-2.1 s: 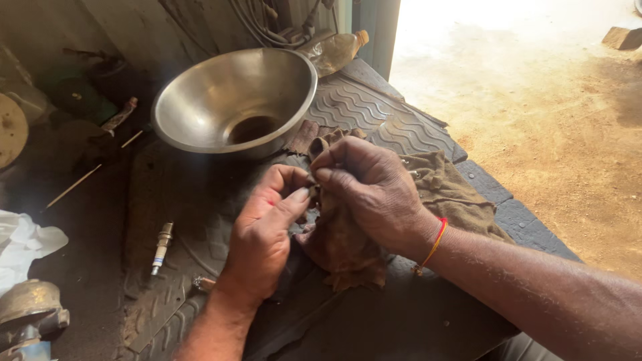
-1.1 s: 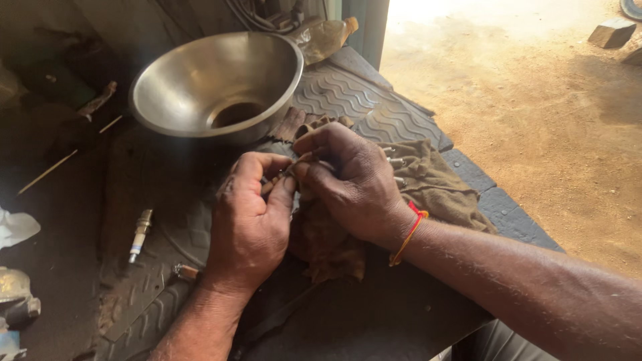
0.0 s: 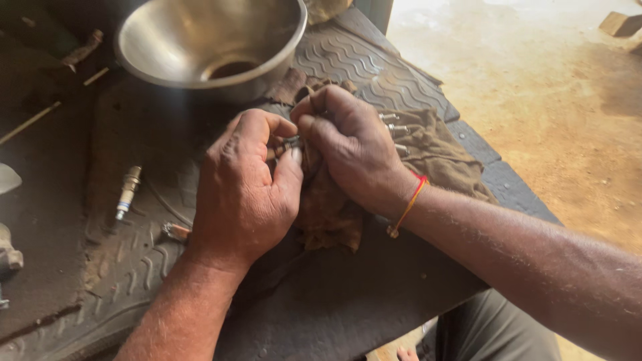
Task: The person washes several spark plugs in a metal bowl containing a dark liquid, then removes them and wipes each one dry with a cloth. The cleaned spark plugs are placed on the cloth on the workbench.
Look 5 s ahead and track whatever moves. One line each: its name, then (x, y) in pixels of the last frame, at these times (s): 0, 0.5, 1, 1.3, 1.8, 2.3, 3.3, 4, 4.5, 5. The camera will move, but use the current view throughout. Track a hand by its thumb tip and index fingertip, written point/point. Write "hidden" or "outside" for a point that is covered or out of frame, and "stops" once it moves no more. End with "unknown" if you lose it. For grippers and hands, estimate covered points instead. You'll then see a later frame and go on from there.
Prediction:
stained reddish-brown rag: (327, 209) (321, 209) (315, 199) (313, 196) (310, 193) (310, 198) (307, 211) (307, 205) (309, 196) (307, 208)
white ceramic and metal spark plug: (285, 146) (285, 159) (268, 142) (261, 148) (226, 109) (225, 124) (257, 136) (267, 136) (273, 134) (268, 129)
left hand: (294, 151)/(283, 132) (294, 167)/(282, 159) (262, 148)/(272, 130) (252, 140)/(262, 138) (210, 109)/(230, 114) (226, 110)/(230, 110) (257, 121)/(250, 135) (261, 120)/(265, 127) (244, 119)/(255, 109) (249, 121)/(261, 112)
right hand: (306, 122)/(299, 120) (299, 122)/(300, 109) (305, 123)/(290, 98) (303, 116)/(296, 111) (299, 123)/(289, 106) (299, 149)/(304, 131) (280, 160)/(290, 137) (289, 141)/(296, 136) (309, 113)/(307, 109) (281, 150)/(288, 137)

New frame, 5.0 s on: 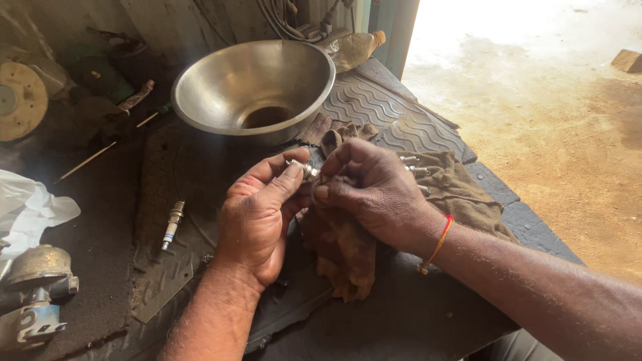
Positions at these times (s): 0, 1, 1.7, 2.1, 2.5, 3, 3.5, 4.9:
stained reddish-brown rag: (341, 244) (343, 233) (346, 245) (345, 245) (343, 247) (343, 224) (340, 240) (343, 238)
white ceramic and metal spark plug: (308, 171) (308, 171) (318, 175) (305, 173) (302, 165) (293, 150) (294, 180) (312, 177)
left hand: (293, 165)/(302, 157) (286, 158)/(299, 152) (311, 166)/(315, 170) (286, 158)/(294, 153) (303, 161)/(304, 171) (281, 155)/(300, 144) (301, 171)/(304, 179) (312, 181)/(317, 200)
right hand: (319, 190)/(325, 178) (338, 158)/(333, 162) (326, 180)/(331, 178) (321, 192)/(324, 177) (320, 190)/(333, 179) (338, 161)/(338, 154) (321, 194)/(322, 182) (327, 185)/(333, 174)

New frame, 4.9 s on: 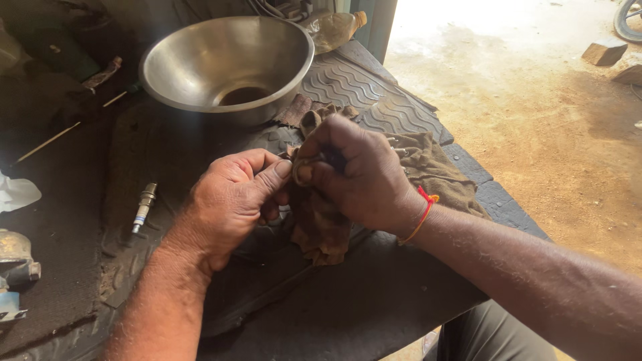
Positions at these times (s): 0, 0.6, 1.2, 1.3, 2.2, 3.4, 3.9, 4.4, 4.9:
stained reddish-brown rag: (320, 221) (323, 215) (320, 225) (320, 232) (319, 232) (322, 218) (322, 246) hidden hidden
white ceramic and metal spark plug: (288, 158) (293, 174) (287, 160) (282, 162) (282, 162) (289, 163) (181, 148) (160, 192) (164, 200)
white ceramic and metal spark plug: (387, 139) (387, 139) (387, 139) (387, 139) (387, 139) (387, 139) (387, 139) (387, 139) (402, 134)
left hand: (288, 163)/(294, 182) (303, 179)/(306, 169) (293, 173)/(293, 155) (290, 170)/(287, 156) (290, 173)/(282, 161) (292, 177)/(295, 160) (186, 163)/(173, 149) (163, 202)/(142, 200) (393, 133)/(379, 134)
right hand: (304, 167)/(310, 155) (309, 148)/(318, 141) (304, 164)/(304, 157) (302, 173)/(302, 164) (309, 166)/(308, 160) (311, 147)/(308, 143) (295, 203)/(300, 189) (294, 219)/(303, 206) (296, 236)/(278, 212)

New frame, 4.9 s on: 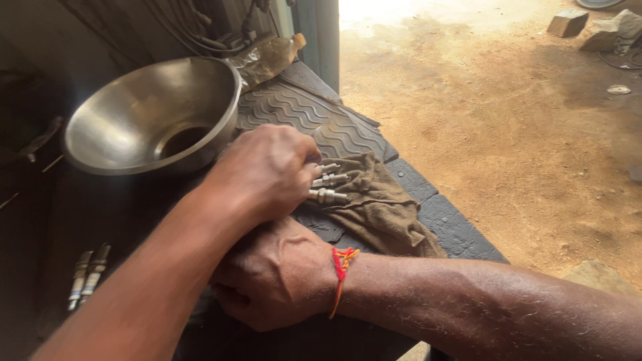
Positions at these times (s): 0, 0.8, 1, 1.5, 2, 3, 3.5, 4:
stained reddish-brown rag: hidden hidden (261, 298) (276, 246) (244, 292) (254, 264) (256, 284) (245, 288)
white ceramic and metal spark plug: (325, 168) (321, 150) (231, 155) (220, 227) (198, 241) (193, 233) (216, 239) (188, 217)
left hand: (318, 169)/(310, 168) (321, 163)/(318, 147) (233, 174)/(242, 151) (208, 215)/(226, 223) (195, 225)/(204, 225) (196, 237)/(189, 222) (226, 251)/(213, 227) (195, 222)/(194, 215)
right hand: (221, 296)/(197, 275) (223, 287)/(204, 264) (223, 251)/(219, 232) (264, 182)/(253, 176) (210, 242)/(212, 234) (233, 190)/(229, 188) (222, 205)/(223, 202) (210, 216)/(205, 201)

